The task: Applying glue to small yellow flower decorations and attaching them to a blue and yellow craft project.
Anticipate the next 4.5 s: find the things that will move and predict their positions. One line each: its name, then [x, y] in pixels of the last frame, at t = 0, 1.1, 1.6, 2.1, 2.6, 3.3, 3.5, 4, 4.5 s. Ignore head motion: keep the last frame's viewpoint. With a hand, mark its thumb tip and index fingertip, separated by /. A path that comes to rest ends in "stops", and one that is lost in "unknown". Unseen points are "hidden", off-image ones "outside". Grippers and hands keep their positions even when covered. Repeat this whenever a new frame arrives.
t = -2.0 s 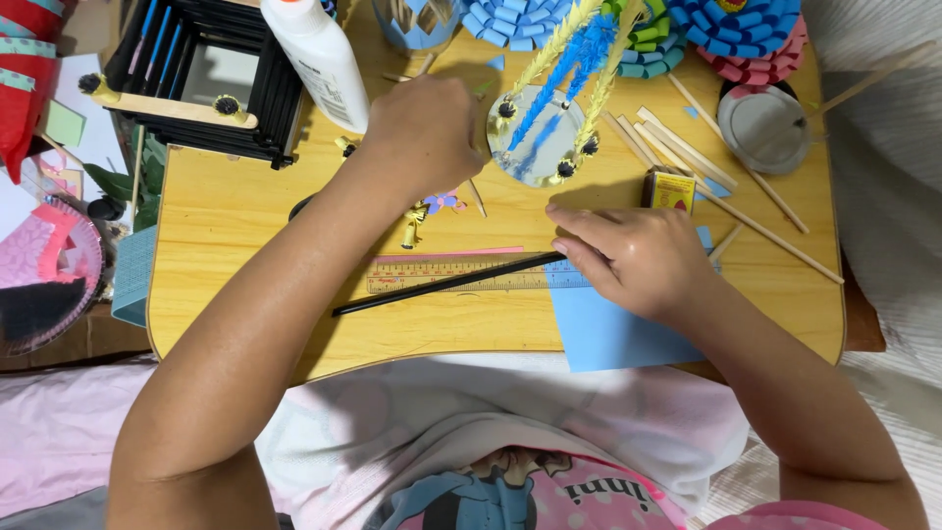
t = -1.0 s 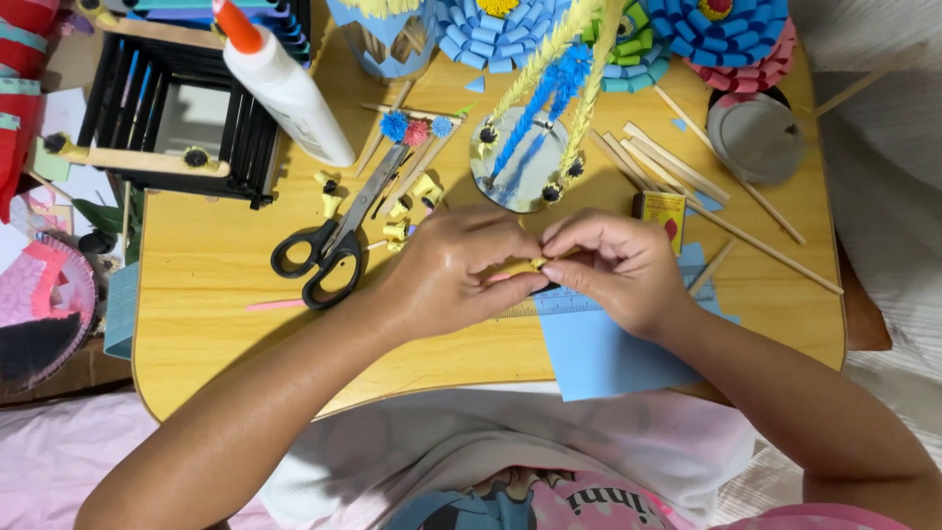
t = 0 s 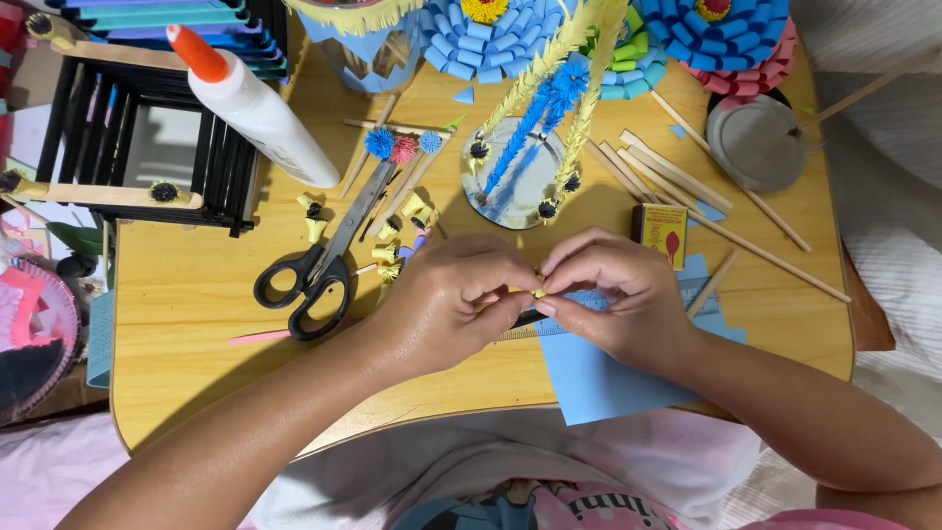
left hand: [526, 288]/[542, 289] [522, 294]/[528, 288] [533, 315]/[522, 288] [525, 303]/[528, 287] [521, 291]/[529, 286] [530, 311]/[521, 290] [525, 295]/[529, 281] [517, 301]/[526, 292] [514, 301]/[518, 299]
right hand: [539, 303]/[547, 289] [532, 314]/[540, 280] [538, 286]/[540, 289] [528, 316]/[537, 285] [531, 308]/[537, 287] [543, 292]/[546, 278] [546, 287]/[545, 275] [541, 306]/[538, 278] [532, 314]/[527, 288]

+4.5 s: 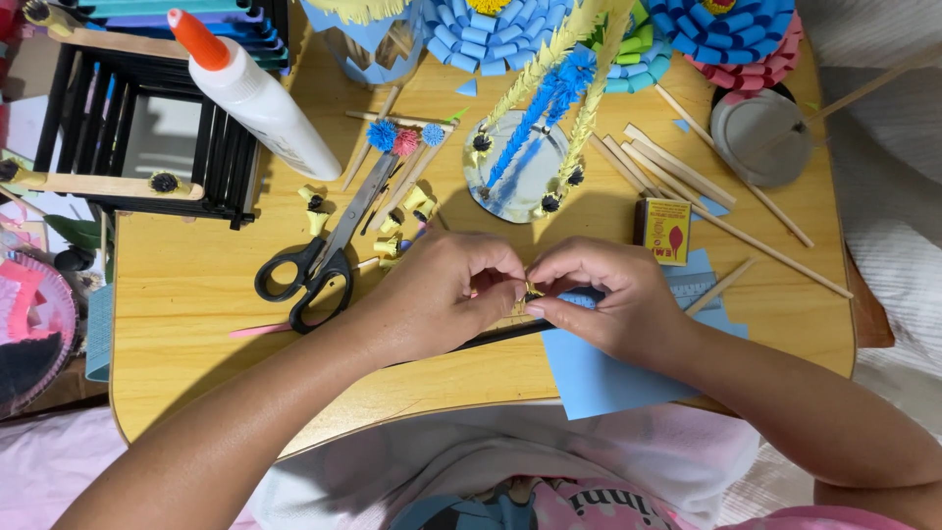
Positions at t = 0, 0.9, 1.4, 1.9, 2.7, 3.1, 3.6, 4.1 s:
small yellow paper flower with black center: [531, 293] [531, 284] [532, 280] [530, 277] [535, 273] stops
left hand: [518, 292]/[522, 291] [518, 281]/[526, 281] [515, 275]/[525, 275] [522, 286]/[522, 278] [517, 275]/[526, 270] stops
right hand: [535, 306]/[531, 280] [542, 291]/[534, 269] [541, 279]/[531, 271] [539, 277]/[533, 272] [537, 288]/[533, 268] [539, 285]/[534, 264] [540, 268]/[537, 265] [540, 285]/[539, 260]

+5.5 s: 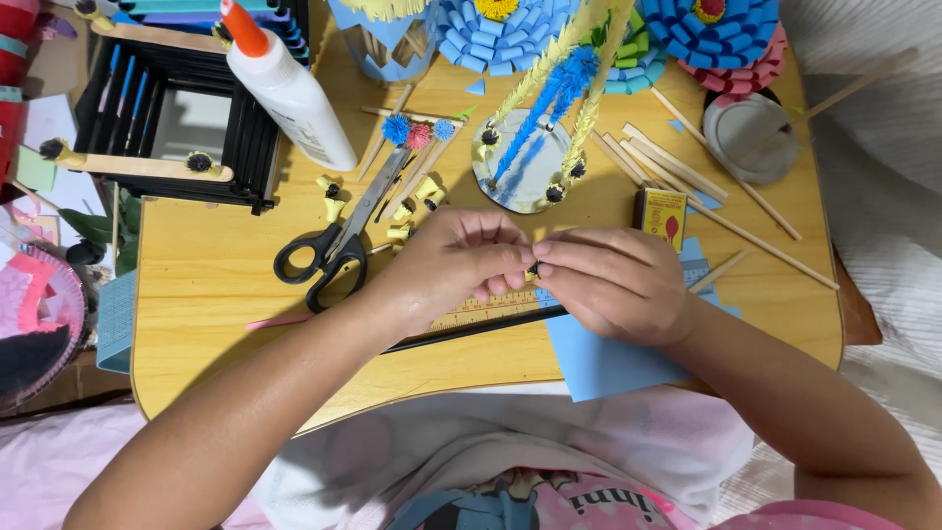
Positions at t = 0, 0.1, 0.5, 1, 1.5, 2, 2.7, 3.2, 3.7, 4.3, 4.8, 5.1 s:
small yellow paper flower with black center: [533, 271] [535, 268] [562, 250] [559, 233] [554, 244] [549, 242] [544, 254] [541, 257] [540, 259] [540, 257] stops
white glue bottle with orange cap: [290, 93] [290, 93] [290, 93] [297, 103] [360, 115] [409, 160] [482, 104] [494, 109] [494, 112] [491, 112] [463, 132] [370, 112]
left hand: [525, 255]/[530, 260] [523, 249]/[532, 261] [247, 44]/[136, 31] [295, 122]/[232, 73] [393, 141]/[351, 95] [401, 143]/[406, 119] [570, 158]/[575, 146] [577, 168]/[576, 151] [574, 166]/[576, 152] [572, 166]/[574, 152] [527, 108]/[518, 130] [397, 144]/[374, 84]
right hand: [546, 265]/[541, 276] [544, 268]/[542, 270] [558, 272]/[574, 243] [566, 247]/[559, 215] [571, 241]/[550, 227] [557, 262]/[544, 231] [551, 264]/[560, 247] stops

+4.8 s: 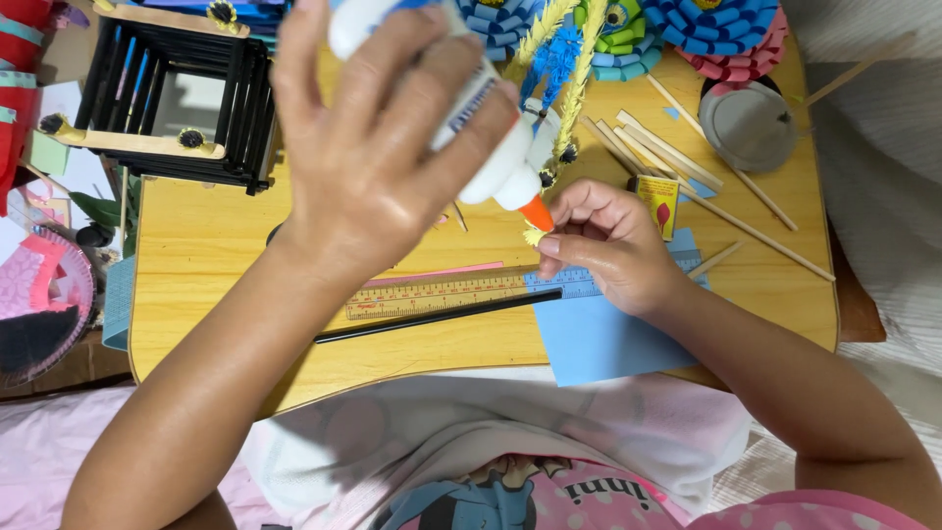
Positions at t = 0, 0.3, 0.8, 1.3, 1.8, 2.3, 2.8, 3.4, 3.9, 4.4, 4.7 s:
small yellow paper flower with black center: [534, 236] [535, 231] [534, 228] [533, 231] [532, 234] [542, 230] [523, 281] [498, 215] [504, 187] [509, 164] [509, 166]
white glue bottle with orange cap: [449, 103] [361, 83] [312, 81] [309, 78] [313, 73] [318, 90] stops
left hand: [509, 78]/[500, 100] [386, 115]/[361, 53] [337, 120]/[285, 66] [338, 102]/[274, 52] [337, 104]/[262, 21] [481, 201]/[491, 193] [506, 278]/[518, 271] [478, 211]/[486, 218] [461, 160]/[470, 177] [473, 153]/[476, 178] [475, 154]/[478, 178]
right hand: [542, 246]/[550, 226] [539, 244]/[547, 228] [538, 245]/[550, 223] [537, 249]/[548, 223] [535, 252]/[545, 227] [544, 246]/[564, 229] [525, 262]/[531, 273] [545, 249]/[542, 225] [539, 262]/[532, 209] [537, 254]/[531, 198] [535, 255]/[531, 198]

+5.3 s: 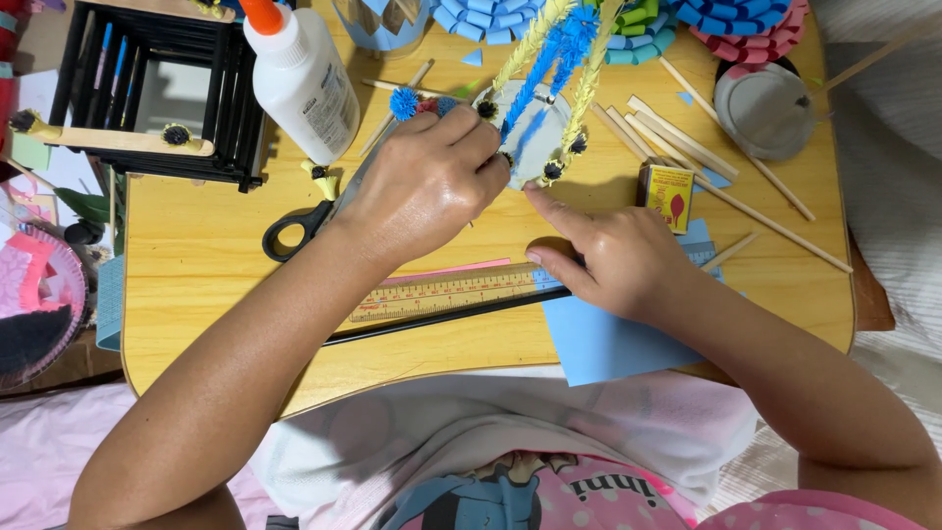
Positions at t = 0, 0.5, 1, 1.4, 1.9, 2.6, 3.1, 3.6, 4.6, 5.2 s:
small yellow paper flower with black center: [508, 160] [506, 161] [506, 163] [505, 166] [504, 169] [510, 182] stops
left hand: [468, 151]/[474, 177] [469, 155]/[474, 178] [477, 160]/[485, 168] [478, 159]/[484, 168] [469, 146]/[472, 165] [450, 154]/[463, 158] [456, 170]/[479, 172] [453, 168]/[455, 168] [473, 93]/[482, 44] [442, 145]/[441, 163]
right hand: [536, 253]/[531, 189] [535, 253]/[531, 189] [535, 254]/[531, 190] [535, 255]/[531, 190] [534, 256]/[531, 192] [545, 248]/[542, 196] [552, 233]/[556, 183] [541, 250]/[541, 191] [591, 113]/[616, 92] [563, 80]/[597, 89]

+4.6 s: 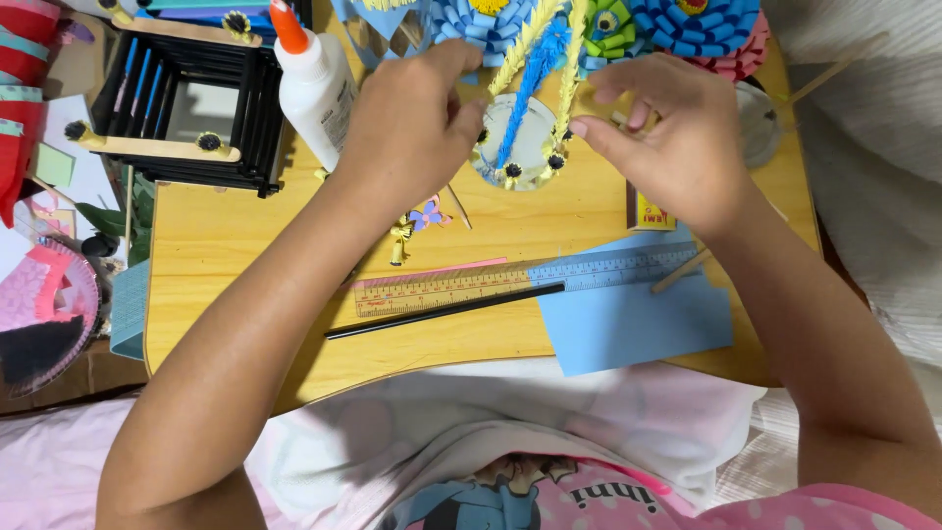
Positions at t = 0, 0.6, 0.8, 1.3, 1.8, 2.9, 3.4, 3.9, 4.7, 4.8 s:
left hand: [474, 100]/[481, 58] [447, 145]/[446, 161] [443, 147]/[447, 162] [433, 157]/[449, 173] [442, 169]/[448, 189] [470, 190]/[468, 199] [459, 185]/[468, 184] [452, 175]/[465, 169] [412, 179]/[422, 176] [424, 193]/[430, 183]
right hand: [578, 118]/[600, 97] [553, 90]/[583, 96] [554, 87]/[571, 93] [570, 83]/[578, 76] [590, 89]/[584, 52] [535, 264]/[530, 189] [542, 256]/[537, 187] [552, 240]/[552, 177] [535, 237]/[528, 220] [523, 244]/[510, 211]

